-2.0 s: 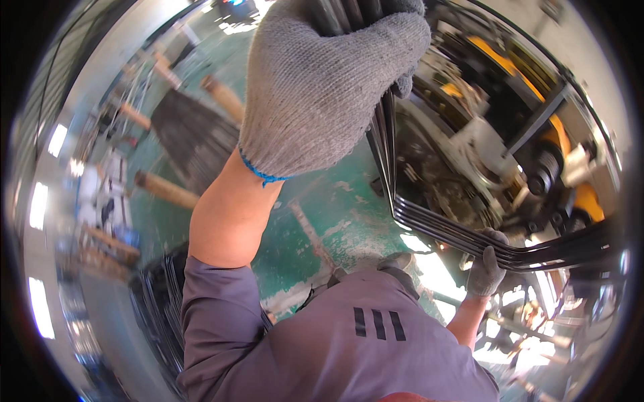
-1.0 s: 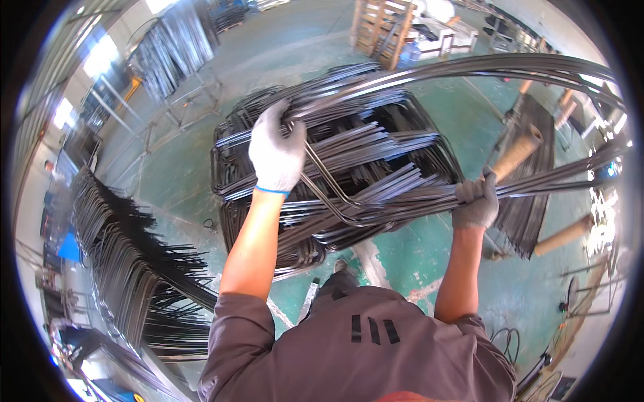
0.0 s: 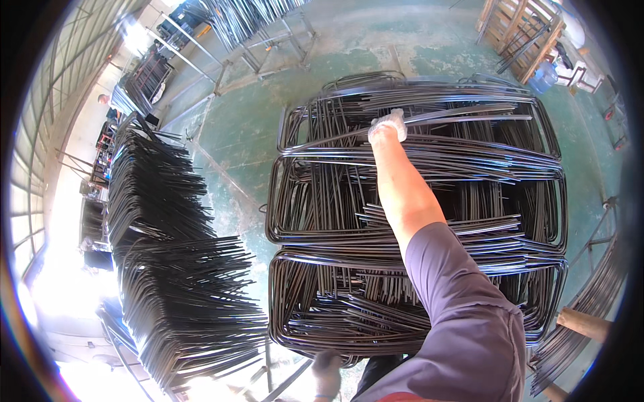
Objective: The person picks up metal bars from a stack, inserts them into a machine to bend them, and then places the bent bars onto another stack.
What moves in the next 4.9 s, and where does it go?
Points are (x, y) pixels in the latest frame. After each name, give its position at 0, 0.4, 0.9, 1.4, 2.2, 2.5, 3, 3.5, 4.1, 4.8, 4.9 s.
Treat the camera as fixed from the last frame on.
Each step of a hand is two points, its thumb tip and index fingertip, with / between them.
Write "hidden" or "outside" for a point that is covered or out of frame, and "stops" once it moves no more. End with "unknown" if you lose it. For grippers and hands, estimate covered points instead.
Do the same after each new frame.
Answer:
bundle of U-shaped metal bars: (347, 135) (353, 139) (354, 139) (363, 134) (382, 137) (431, 138) hidden hidden hidden hidden hidden
bundle of dark metal bars: hidden hidden hidden hidden hidden hidden hidden hidden (572, 327) (551, 373) (544, 383)
left hand: (336, 357)/(335, 352) (341, 339)/(340, 334) (348, 335)/(348, 330) (356, 334)/(355, 329) (376, 325)/(374, 319) (378, 326)/(379, 321) (465, 347)/(467, 341) (532, 379)/(534, 376) (556, 378)/(557, 374) (543, 384)/(539, 385) (545, 384)/(540, 389)
right hand: (406, 113)/(391, 115) (366, 142)/(369, 139) (383, 140)/(394, 134) (382, 137)/(386, 128) (393, 139)/(397, 130) (442, 194)/(448, 174) (523, 374)/(528, 376) (544, 345)/(543, 355) (545, 352)/(539, 350) outside outside

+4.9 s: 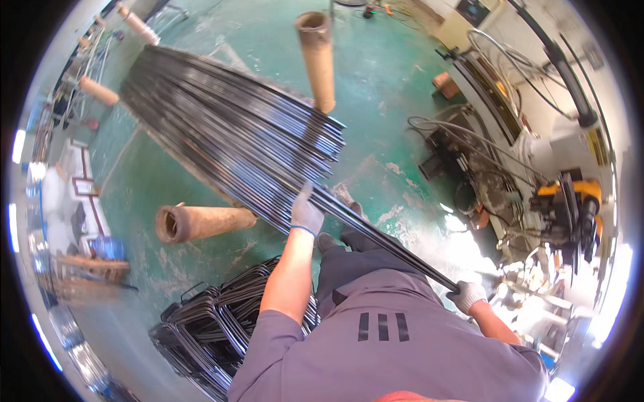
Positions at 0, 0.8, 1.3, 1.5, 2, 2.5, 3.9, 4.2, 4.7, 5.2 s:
bundle of dark metal bars: (312, 193) (475, 218) (529, 203) (543, 209) (544, 210) (549, 223) (584, 209) (590, 185) (587, 185) (591, 196)
left hand: (312, 187)/(321, 190) (521, 168)/(521, 164) (548, 120)/(548, 119) (539, 113)/(540, 115) (554, 146)/(555, 149) (543, 128)/(544, 133) (492, 66)/(498, 75) (456, 22)/(456, 28) (473, 30)/(472, 36) (477, 32)/(479, 40)
right hand: (440, 289)/(449, 288) (516, 277)/(516, 272) (561, 258)/(559, 256) (572, 246)/(568, 245) (565, 231)/(564, 229) (564, 232)/(561, 228) (498, 266)/(494, 267) (483, 270)/(479, 269) (491, 256)/(486, 256) (491, 249)/(486, 251)

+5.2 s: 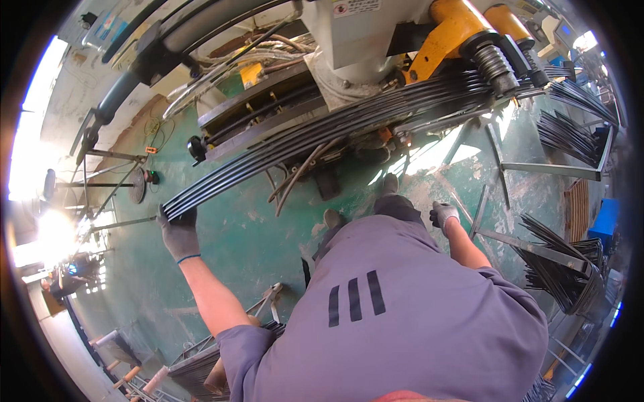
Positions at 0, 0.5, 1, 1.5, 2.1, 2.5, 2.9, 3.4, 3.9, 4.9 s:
bundle of dark metal bars: (468, 92) (474, 90) (474, 90) (474, 90) (480, 73) (476, 71) (468, 72) (457, 71) stops
left hand: (157, 217)/(165, 201) (257, 200)/(267, 183) (316, 149)/(328, 145) (332, 161)/(347, 163) (334, 118)/(344, 101) outside unknown
right hand: (433, 200)/(432, 205) (447, 167)/(446, 173) (464, 176)/(463, 182) (467, 201)/(468, 208) (493, 117)/(488, 115) (507, 80)/(497, 75) (511, 69)/(502, 64) (501, 60)/(496, 56) (496, 59)/(492, 56) (495, 59)/(489, 56)

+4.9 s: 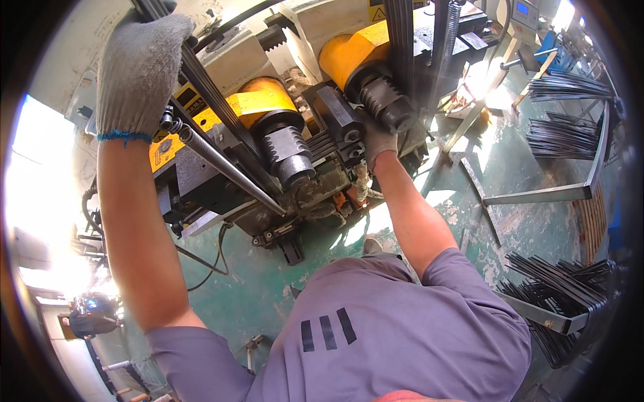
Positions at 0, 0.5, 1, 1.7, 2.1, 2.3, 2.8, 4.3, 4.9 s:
bundle of dark metal bars: (325, 148) (329, 152) (327, 152) (330, 159) (362, 210) (348, 243) outside outside outside
left hand: (185, 39)/(175, 27) (184, 59)/(182, 42) (183, 56)/(184, 51) (175, 64)/(174, 45) (114, 264)/(103, 246) (159, 394)/(157, 386) outside outside (465, 394)/(465, 393)
right hand: (360, 112)/(361, 108) (361, 129)/(360, 120) (360, 123)/(362, 118) (359, 126)/(361, 118) (390, 188)/(381, 182) (381, 219)/(370, 206) (268, 399)/(271, 398) outside outside

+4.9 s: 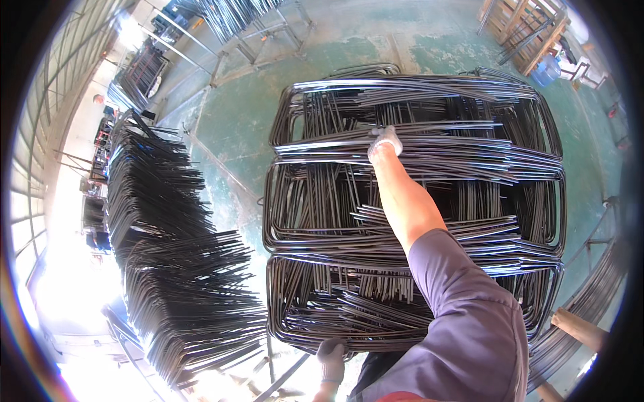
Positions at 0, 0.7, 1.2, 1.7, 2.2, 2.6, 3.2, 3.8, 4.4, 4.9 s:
bundle of dark metal bars: hidden hidden hidden hidden (576, 321) (576, 351) (530, 389) outside outside outside
left hand: (338, 347)/(338, 341) (398, 332)/(400, 329) (486, 367)/(488, 364) (543, 364)/(544, 360) (546, 366)/(547, 362) (546, 371)/(545, 369) (527, 396)/(528, 396) unknown
right hand: (390, 126)/(378, 128) (516, 347)/(520, 345) (536, 340)/(538, 351) (540, 339)/(536, 344) (550, 348)/(542, 352) (541, 382)/(529, 388) outside outside outside outside

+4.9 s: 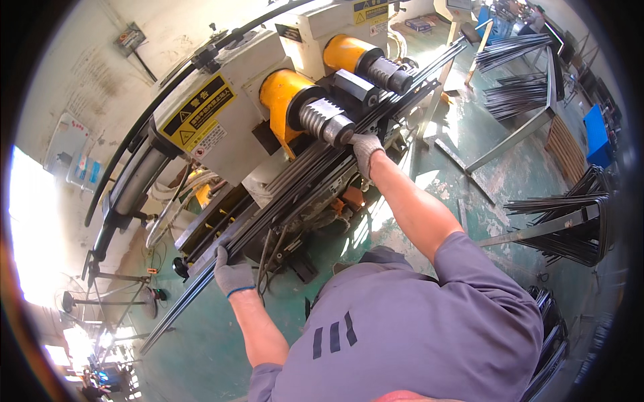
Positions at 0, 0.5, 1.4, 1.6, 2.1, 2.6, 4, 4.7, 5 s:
bundle of dark metal bars: (327, 161) (335, 146) (341, 143) (342, 138) (343, 144) (344, 145) (308, 170) (352, 144) (352, 144)
left hand: (217, 248)/(220, 242) (210, 247)/(217, 238) (211, 239)/(215, 230) (220, 237)/(227, 228) (218, 238)/(222, 230) (210, 245)/(215, 235) (157, 319)/(161, 310) (180, 324)/(185, 309) (273, 266)/(265, 260)
right hand: (345, 134)/(348, 138) (336, 138)/(343, 146) (341, 134)/(337, 141) (345, 139)/(340, 139) (401, 185)/(399, 191) (392, 196)/(393, 199) (387, 241)/(390, 244) (389, 229)/(392, 233) (396, 204)/(397, 201)

